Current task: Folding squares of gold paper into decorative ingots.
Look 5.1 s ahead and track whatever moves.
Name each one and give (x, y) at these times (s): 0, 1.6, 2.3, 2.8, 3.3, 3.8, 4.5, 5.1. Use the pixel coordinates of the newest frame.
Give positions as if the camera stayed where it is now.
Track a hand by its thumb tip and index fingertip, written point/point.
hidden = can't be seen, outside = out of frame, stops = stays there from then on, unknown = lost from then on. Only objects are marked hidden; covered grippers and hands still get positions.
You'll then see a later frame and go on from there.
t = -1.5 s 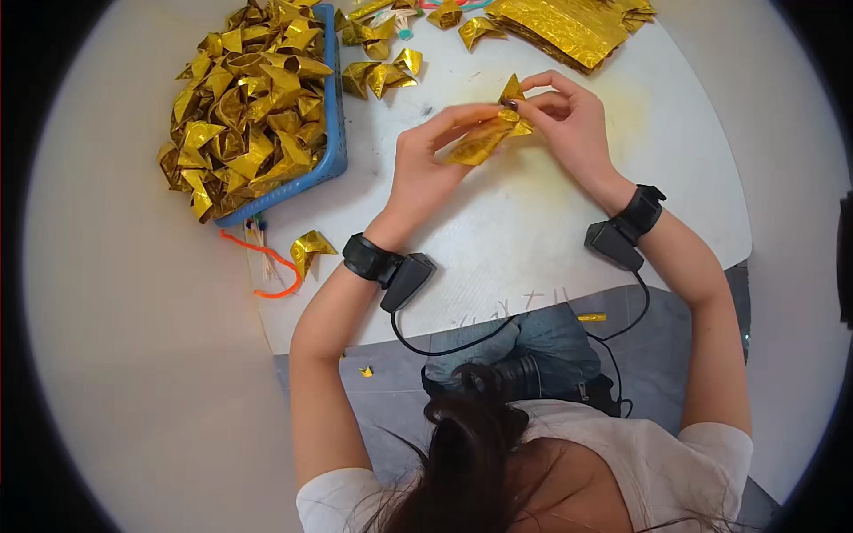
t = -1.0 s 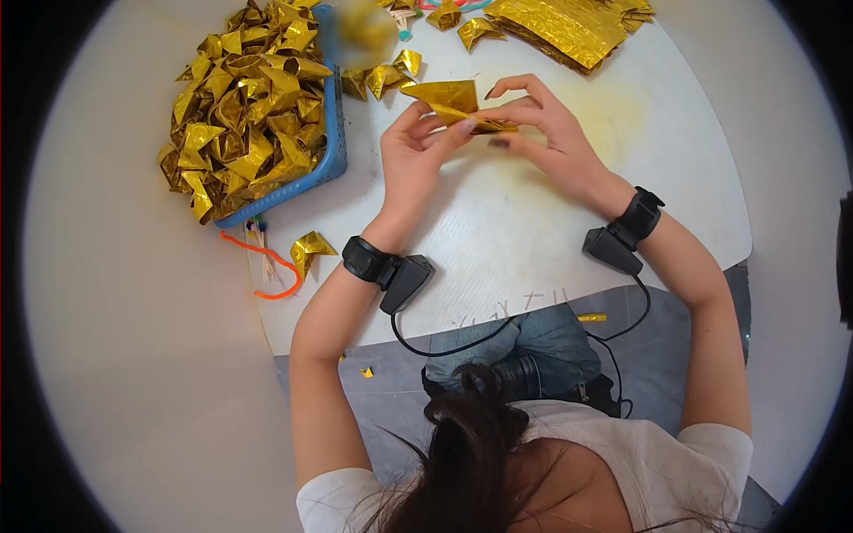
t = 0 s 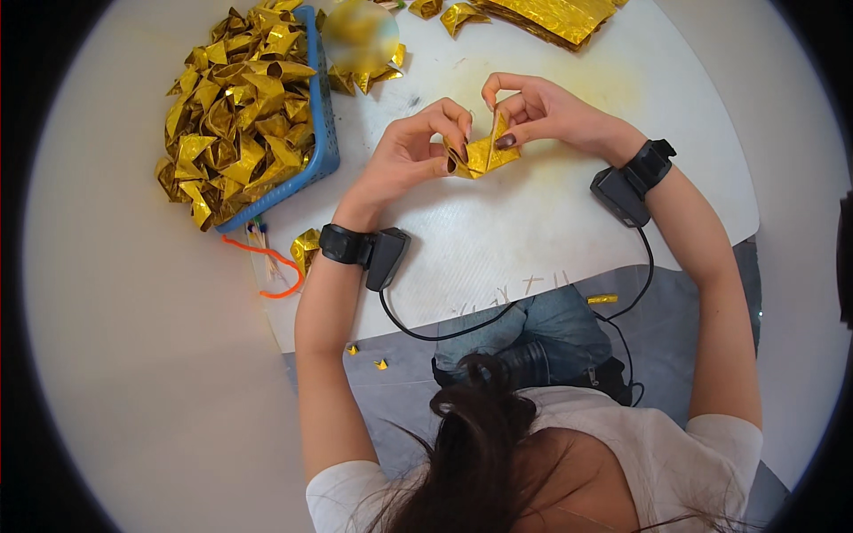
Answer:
folded gold paper ingot: (485, 153) (467, 116) (455, 96) (466, 95) (472, 120) (477, 135) outside hidden
left hand: (461, 167)/(460, 149) (473, 125)/(460, 109) (464, 113)/(439, 79) (476, 116)/(462, 86) (458, 110)/(480, 100) (459, 120)/(488, 114) (441, 101)/(461, 90) (464, 107)/(475, 88)
right hand: (504, 147)/(492, 115) (502, 109)/(502, 97) (506, 87)/(508, 76) (492, 103)/(486, 96) (494, 118)/(485, 118) (497, 130)/(488, 129) outside (541, 12)/outside

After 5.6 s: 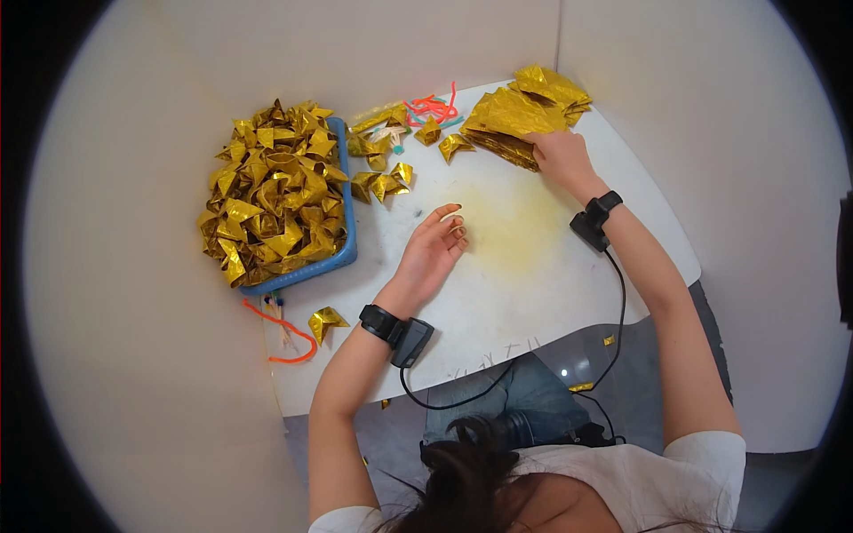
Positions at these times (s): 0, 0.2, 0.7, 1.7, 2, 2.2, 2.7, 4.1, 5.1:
gold foil paper square with tan back: (508, 115) (510, 116) (469, 195) (446, 213) (445, 204) (449, 210) (470, 214) (461, 215) (473, 223)
left hand: (450, 222)/(456, 207) (447, 224)/(454, 208) (447, 213)/(453, 200) (438, 212)/(436, 201) (443, 214)/(438, 198) (448, 217)/(444, 200) (442, 223)/(457, 204) (443, 216)/(443, 201) (454, 239)/(459, 221)
right hand: (538, 149)/(531, 140) (541, 139)/(541, 129) (490, 183)/(492, 177) (499, 228)/(475, 217) (493, 216)/(485, 214) (491, 211)/(482, 202) (501, 204)/(492, 197) (493, 221)/(479, 208) (506, 224)/(488, 218)

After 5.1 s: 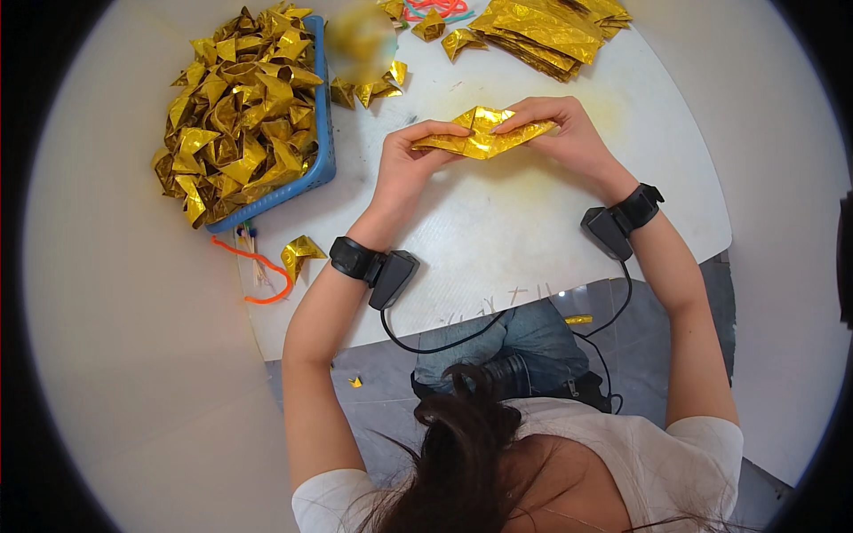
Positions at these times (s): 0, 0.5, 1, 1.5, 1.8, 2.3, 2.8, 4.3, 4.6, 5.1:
gold foil paper square with tan back: (482, 133) (490, 121) (475, 134) (470, 136) (476, 135) (489, 129) (467, 138) (471, 154) (469, 153) (467, 141)
left hand: (457, 152)/(465, 130) (466, 133)/(473, 128) (450, 130)/(458, 111) (468, 146)/(462, 120) (469, 158)/(474, 139) (490, 160)/(494, 126) (459, 132)/(475, 128) (485, 151)/(485, 140) (482, 150)/(481, 140) (472, 136)/(480, 127)
right hand: (524, 138)/(501, 129) (511, 114)/(510, 130) (509, 144)/(482, 118) (506, 137)/(488, 114) (522, 120)/(508, 114) (520, 110)/(509, 99) (509, 126)/(493, 106) (502, 132)/(501, 133) (499, 134)/(499, 134) (500, 126)/(492, 126)

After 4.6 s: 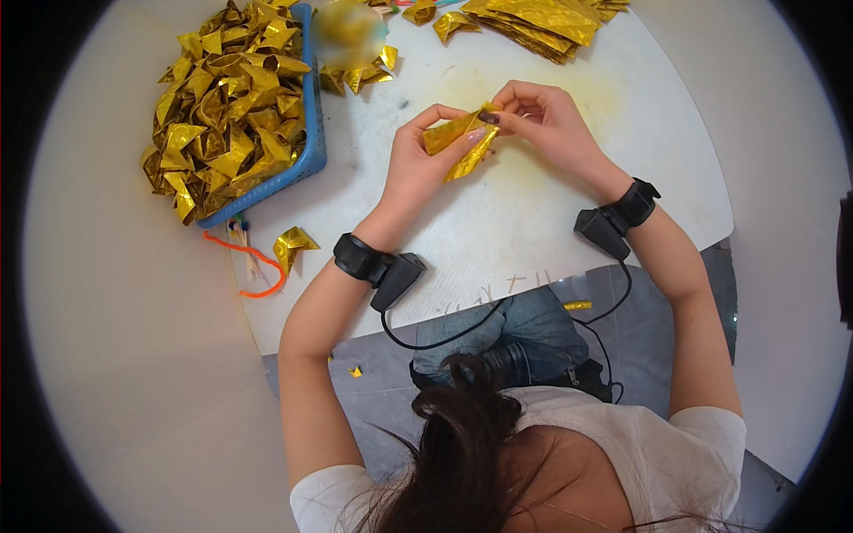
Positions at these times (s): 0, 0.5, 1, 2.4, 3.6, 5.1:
gold foil paper square with tan back: (464, 139) (461, 126) (465, 127) (459, 133) (452, 128) (464, 120)
left hand: (477, 135)/(476, 124) (466, 120)/(474, 111) (468, 124)/(473, 119) (471, 135)/(472, 118) (466, 126)/(465, 117) (444, 136)/(450, 124)
right hand: (495, 118)/(494, 118) (496, 110)/(487, 110) (500, 103)/(493, 107) (500, 120)/(494, 113) (495, 117)/(490, 118) (503, 125)/(478, 106)

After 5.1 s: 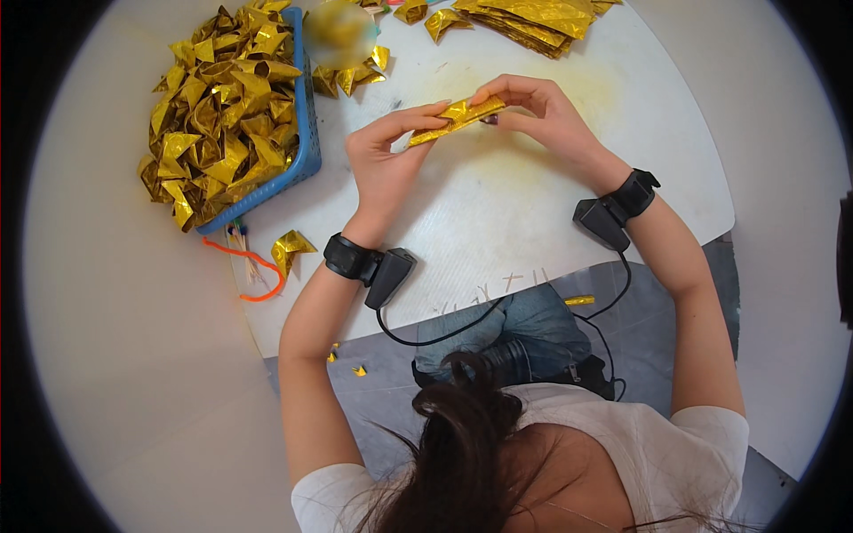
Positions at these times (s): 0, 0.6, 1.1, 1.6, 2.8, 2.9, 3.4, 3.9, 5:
gold foil paper square with tan back: (457, 117) (472, 112) (466, 110) (464, 106) (465, 105) (466, 106) (468, 110) (472, 125) (472, 131)
left hand: (437, 135)/(443, 122) (450, 137)/(452, 128) (459, 127)/(457, 114) (461, 119)/(443, 98) (466, 127)/(453, 107) (468, 128)/(457, 109) (473, 133)/(457, 117) (452, 118)/(470, 102) (448, 117)/(462, 102)
right hand: (496, 122)/(471, 103) (491, 107)/(476, 92) (491, 102)/(472, 102) (492, 99)/(475, 95) (486, 109)/(482, 103) (488, 107)/(484, 101) (484, 109)/(485, 109) (484, 124)/(481, 124) (496, 131)/(490, 131)

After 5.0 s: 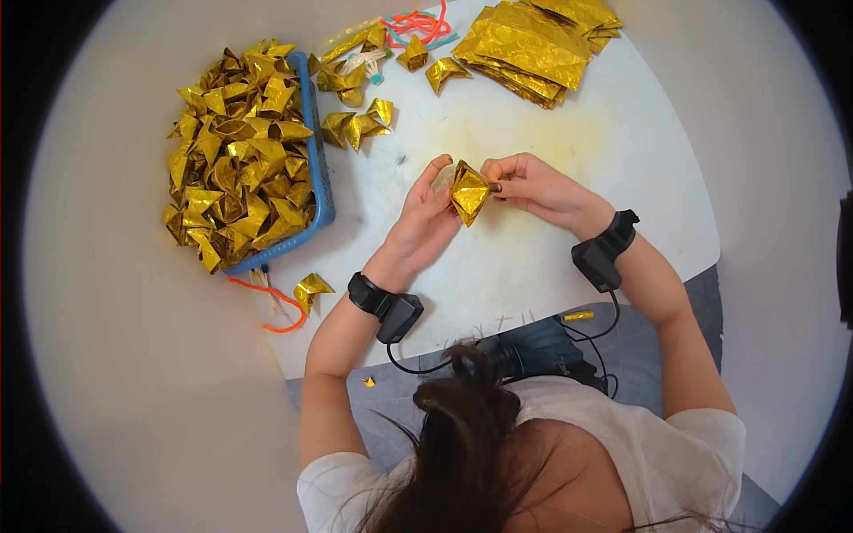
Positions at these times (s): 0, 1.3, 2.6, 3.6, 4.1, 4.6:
gold foil paper square with tan back: hidden (520, 42) (470, 137) (454, 176) (456, 178) (470, 180)
left hand: (445, 183)/(459, 162) (467, 150)/(470, 130) (436, 149)/(407, 110) (396, 152)/(413, 139) (427, 180)/(420, 152) (452, 212)/(445, 158)
right hand: (490, 190)/(485, 190) (538, 88)/(538, 70) (503, 134)/(497, 112) (514, 178)/(479, 170) (512, 189)/(484, 184) (490, 167)/(491, 144)

